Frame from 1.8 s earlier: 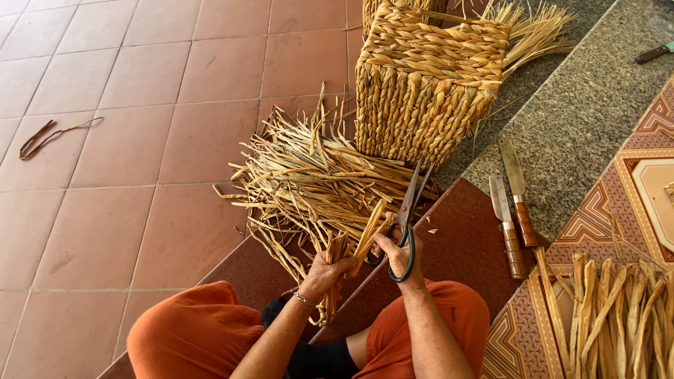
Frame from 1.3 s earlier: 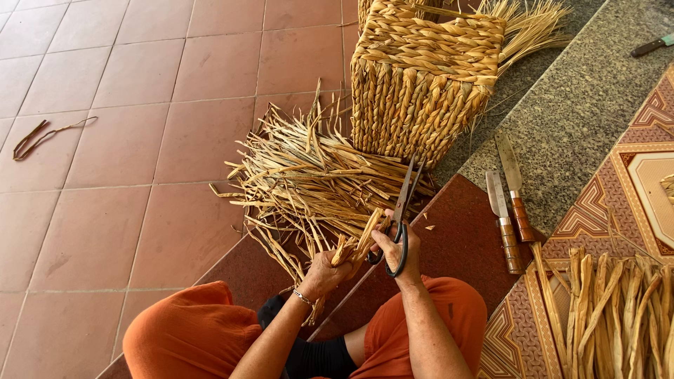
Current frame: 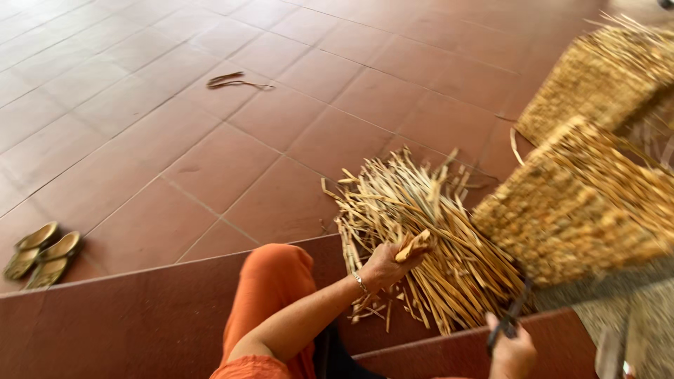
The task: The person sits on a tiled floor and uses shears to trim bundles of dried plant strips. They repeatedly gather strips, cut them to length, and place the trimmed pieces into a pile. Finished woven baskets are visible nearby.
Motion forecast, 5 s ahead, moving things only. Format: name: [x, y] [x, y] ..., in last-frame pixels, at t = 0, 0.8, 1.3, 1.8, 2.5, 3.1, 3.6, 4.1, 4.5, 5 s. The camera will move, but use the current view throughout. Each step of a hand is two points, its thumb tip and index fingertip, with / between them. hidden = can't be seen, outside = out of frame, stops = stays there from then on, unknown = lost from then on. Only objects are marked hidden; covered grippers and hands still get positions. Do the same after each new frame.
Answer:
black-handled metal shears: [510, 318] [515, 341] [521, 372] [521, 372] [521, 372] [521, 372] [521, 372] [521, 372] [548, 362] [546, 367]
bundle of dried plant strips: [395, 263] [356, 223] [412, 270] [355, 220] [362, 224] [403, 234] [454, 275] [423, 225] [377, 208] [372, 210]
left hand: [421, 263]/[423, 253] [375, 196]/[381, 202] [432, 256]/[438, 249] [316, 158]/[327, 170] [304, 151]/[315, 154] [335, 169]/[305, 143] [430, 287]/[446, 248] [413, 225]/[402, 238] [396, 196]/[399, 205] [398, 203]/[397, 203]

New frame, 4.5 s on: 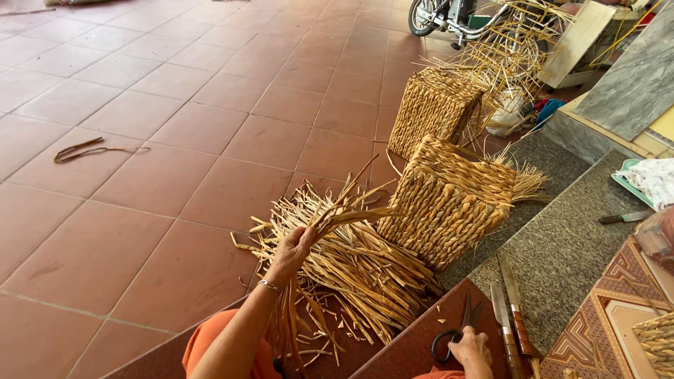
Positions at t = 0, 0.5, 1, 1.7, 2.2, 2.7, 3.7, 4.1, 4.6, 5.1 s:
black-handled metal shears: [464, 328] [465, 333] [463, 337] [428, 292] [411, 284] [417, 288] [382, 306] [395, 300] [392, 302] [416, 289]
bundle of dried plant strips: [297, 247] [293, 251] [295, 251] [291, 258] [293, 267] [289, 273] [301, 278] [306, 278] [305, 282] [310, 296]
left hand: [312, 231]/[316, 238] [316, 236]/[314, 237] [311, 235]/[314, 242] [305, 238]/[307, 250] [313, 260]/[316, 263] [310, 266]/[313, 275] [319, 274]/[316, 280] [323, 277]/[322, 276] [324, 281]/[323, 275] [325, 301]/[332, 291]
right hand: [449, 338]/[465, 324] [457, 355]/[471, 347] [450, 343]/[476, 335] [412, 299]/[403, 292] [402, 304]/[380, 292] [402, 308]/[387, 291] [359, 325]/[366, 302] [374, 320]/[372, 307] [376, 317]/[367, 313] [409, 307]/[381, 297]

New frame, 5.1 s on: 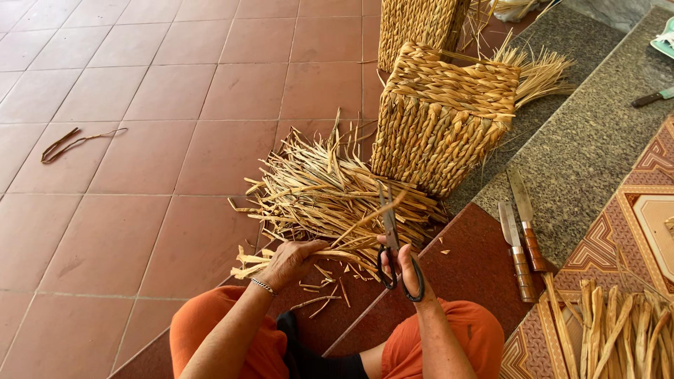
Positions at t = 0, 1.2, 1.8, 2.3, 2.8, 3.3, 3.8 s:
bundle of dried plant strips: [305, 253] [289, 243] [259, 233] [265, 236] [270, 236] [265, 236] [264, 236]
left hand: [321, 254]/[327, 244] [308, 243]/[311, 240] [275, 215]/[277, 220] [282, 230]/[280, 236] [288, 231]/[290, 232] [282, 225]/[285, 227] [278, 223]/[281, 227]
right hand: [408, 245]/[381, 239] [413, 246]/[389, 243] [390, 259]/[371, 249] [403, 246]/[372, 239] [409, 249]/[381, 240] [402, 251]/[374, 241] [403, 251]/[372, 245]

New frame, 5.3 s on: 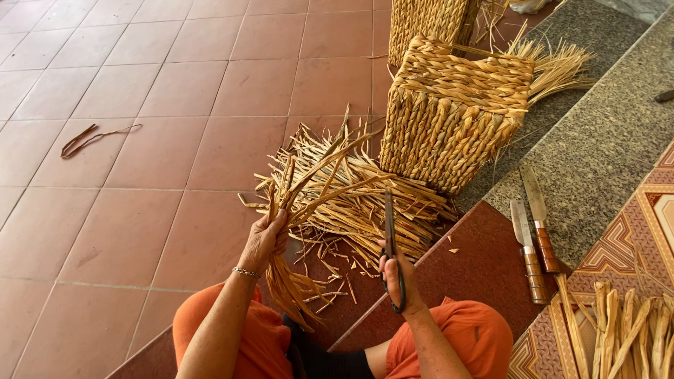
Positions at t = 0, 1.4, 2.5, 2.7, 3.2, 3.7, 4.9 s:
black-handled metal shears: [391, 251] [458, 246] [460, 259] stops
bundle of dried plant strips: [276, 232] [299, 239] [352, 231] [385, 259] outside outside hidden
left hand: [282, 212]/[288, 222] [319, 239]/[318, 222] [353, 247]/[360, 237] [378, 275]/[386, 246] [359, 272]/[361, 236] [352, 268]/[354, 240] [342, 246]/[357, 213]
right hand: [391, 259]/[381, 241] [451, 233]/[456, 234] [347, 283]/[362, 253] [345, 280]/[355, 262] outside outside [443, 252]/[441, 255]

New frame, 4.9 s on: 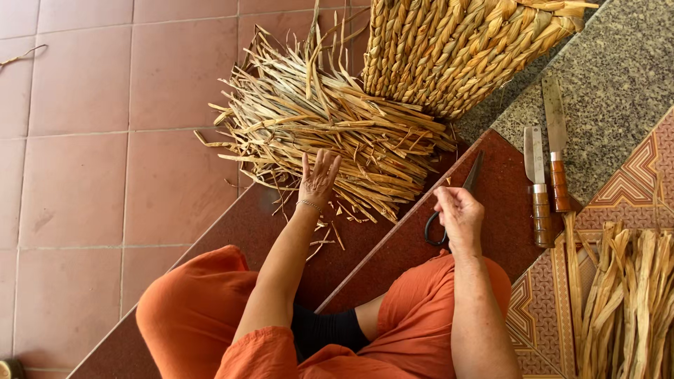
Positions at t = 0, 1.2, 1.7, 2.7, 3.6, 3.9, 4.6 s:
bundle of dried plant strips: hidden [341, 176] [364, 204] [350, 200] [336, 203] [329, 204] [334, 207]
left hand: [326, 187]/[339, 148] [348, 193]/[341, 190] [359, 227]/[355, 220] [345, 203]/[344, 188] [337, 185]/[334, 172] [325, 179]/[329, 176] [342, 195]/[345, 188]
right hand: [439, 191]/[437, 194] [373, 212]/[368, 184] [369, 194]/[361, 186] [354, 201]/[350, 192] [335, 216]/[332, 211] [344, 207]/[332, 202] [346, 209]/[332, 205]

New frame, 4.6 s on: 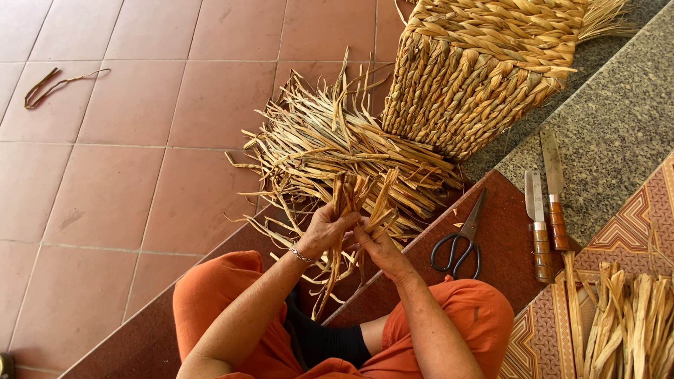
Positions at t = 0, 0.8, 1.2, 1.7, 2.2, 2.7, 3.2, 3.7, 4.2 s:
black-handled metal shears: [464, 234] [464, 234] [464, 234] [464, 234] [458, 232] [462, 215] [416, 232] [427, 233] [409, 233]
bundle of dried plant strips: [348, 226] [345, 227] [356, 229] [351, 241] [358, 232] [366, 218] [362, 222] stops
left hand: [356, 216]/[359, 210] [359, 216]/[359, 209] [369, 226]/[370, 216] [371, 244]/[372, 243] [380, 226]/[381, 223] [386, 207]/[386, 205] [384, 210]/[385, 208] [381, 208]/[382, 210] [383, 213]/[384, 214]
right hand: [358, 228]/[345, 225] [359, 233]/[348, 233] [376, 219]/[364, 209] [381, 226]/[369, 221] [439, 251]/[465, 236] [448, 221]/[446, 210] [414, 238]/[399, 227] [420, 239]/[406, 231] [410, 245]/[397, 225]

